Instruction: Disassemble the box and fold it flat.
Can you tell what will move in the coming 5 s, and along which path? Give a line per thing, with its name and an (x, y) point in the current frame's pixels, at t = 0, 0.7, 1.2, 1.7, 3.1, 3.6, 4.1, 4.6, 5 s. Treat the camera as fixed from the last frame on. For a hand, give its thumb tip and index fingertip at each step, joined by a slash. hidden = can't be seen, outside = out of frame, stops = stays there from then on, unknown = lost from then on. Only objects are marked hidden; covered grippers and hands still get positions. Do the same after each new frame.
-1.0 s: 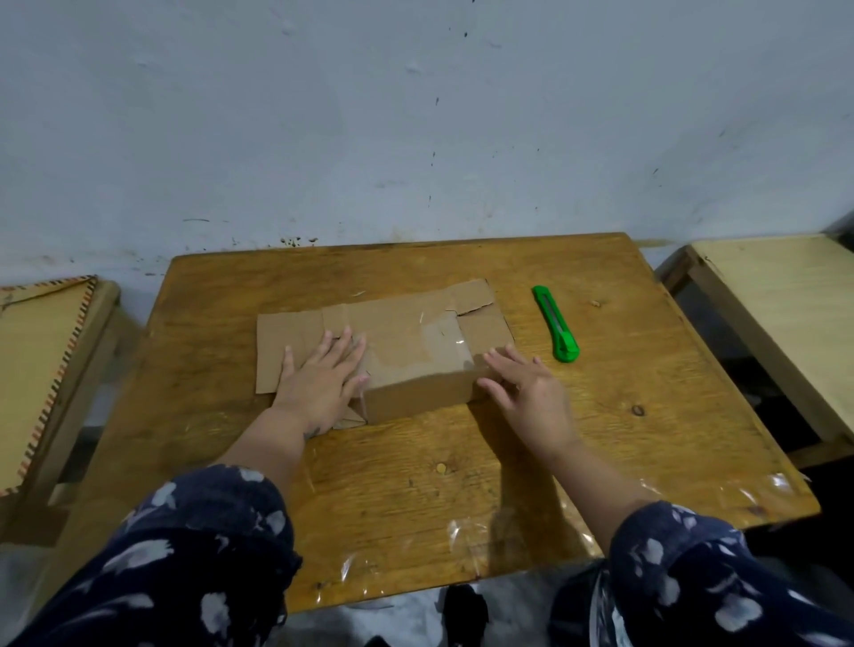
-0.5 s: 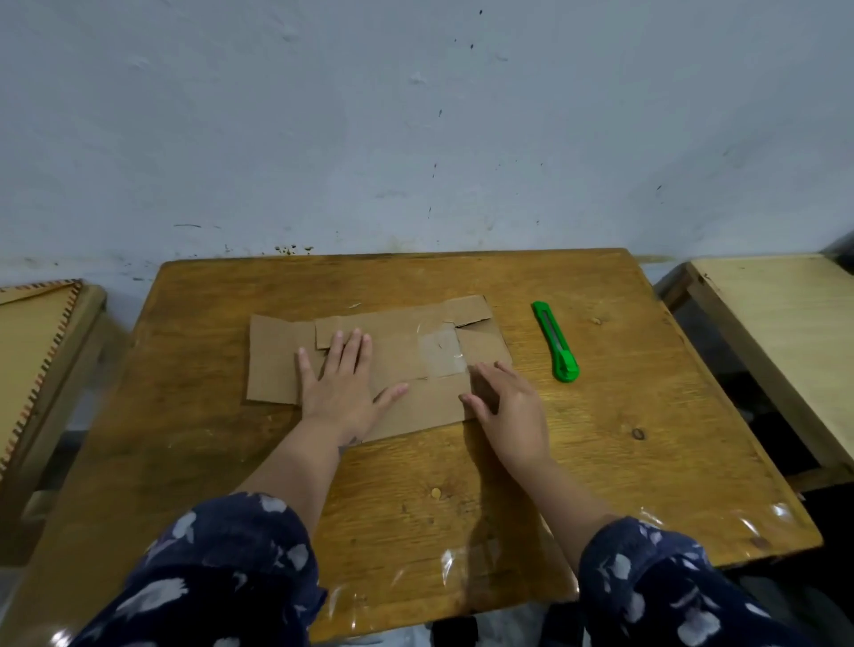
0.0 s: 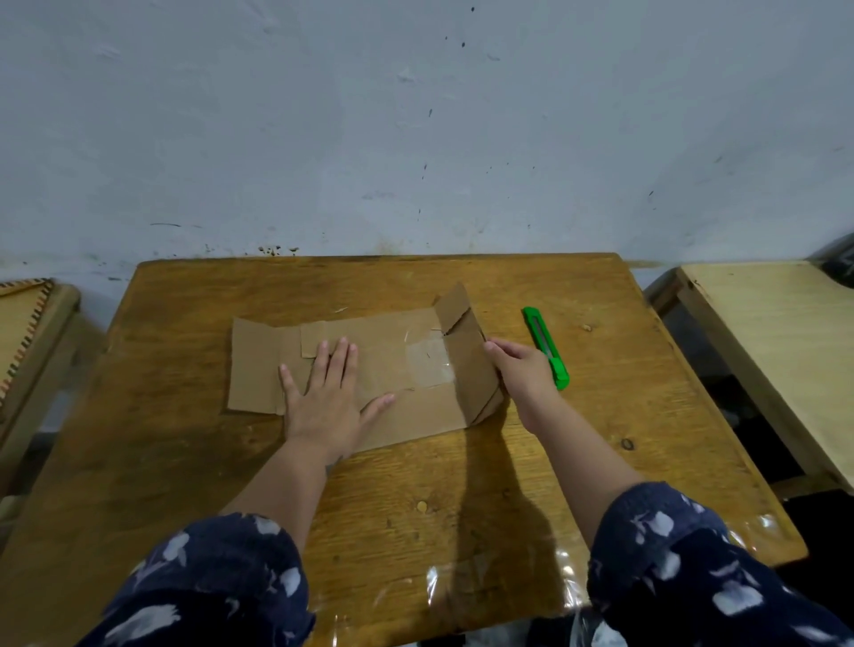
brown cardboard box: (384, 378) (375, 382) (372, 381) (371, 379) (383, 379) (395, 376) (399, 369) stops
left hand: (391, 389)/(353, 338) (386, 386)/(355, 342) (341, 378)/(318, 330) (264, 391)/(219, 344) (308, 359)/(319, 353) (393, 366)/(379, 334) (401, 378)/(389, 348) (403, 390)/(393, 350) (400, 394)/(389, 361)
right hand: (489, 343)/(486, 338) (396, 393)/(411, 349) (396, 391)/(416, 341) (445, 368)/(444, 320) (443, 370)/(443, 323) (436, 371)/(445, 325) (420, 380)/(430, 333) (412, 395)/(415, 348) (417, 391)/(412, 344)

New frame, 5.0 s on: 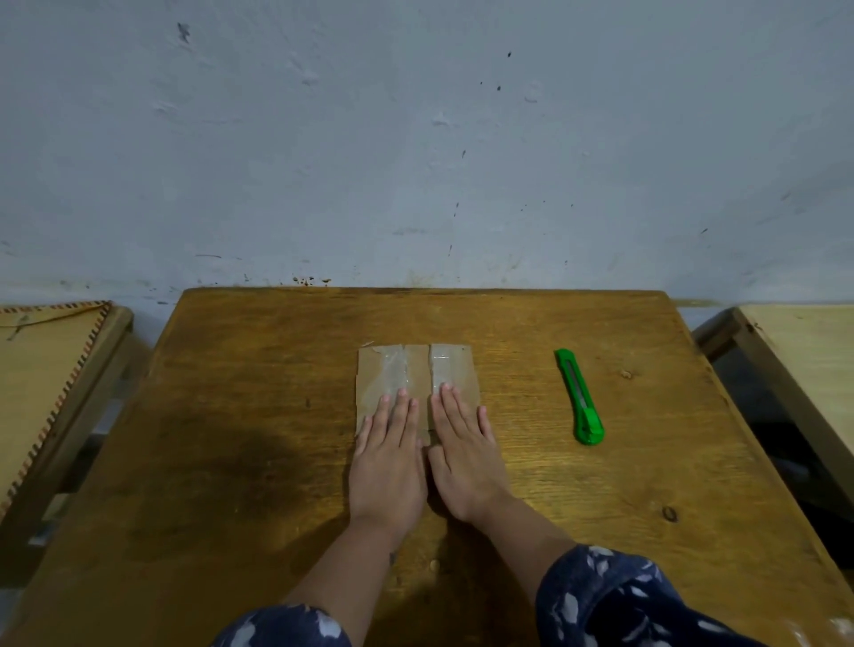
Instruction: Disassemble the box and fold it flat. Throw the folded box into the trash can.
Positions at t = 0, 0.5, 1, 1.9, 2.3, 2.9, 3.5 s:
brown cardboard box: (420, 412) (417, 414) (406, 415) outside outside outside outside
left hand: (420, 439)/(411, 401) (421, 432)/(403, 392) (385, 424)/(389, 393) (797, 644)/(790, 561) outside outside outside
right hand: (436, 440)/(435, 386) (442, 409)/(455, 383) (433, 405)/(439, 377) outside outside outside outside

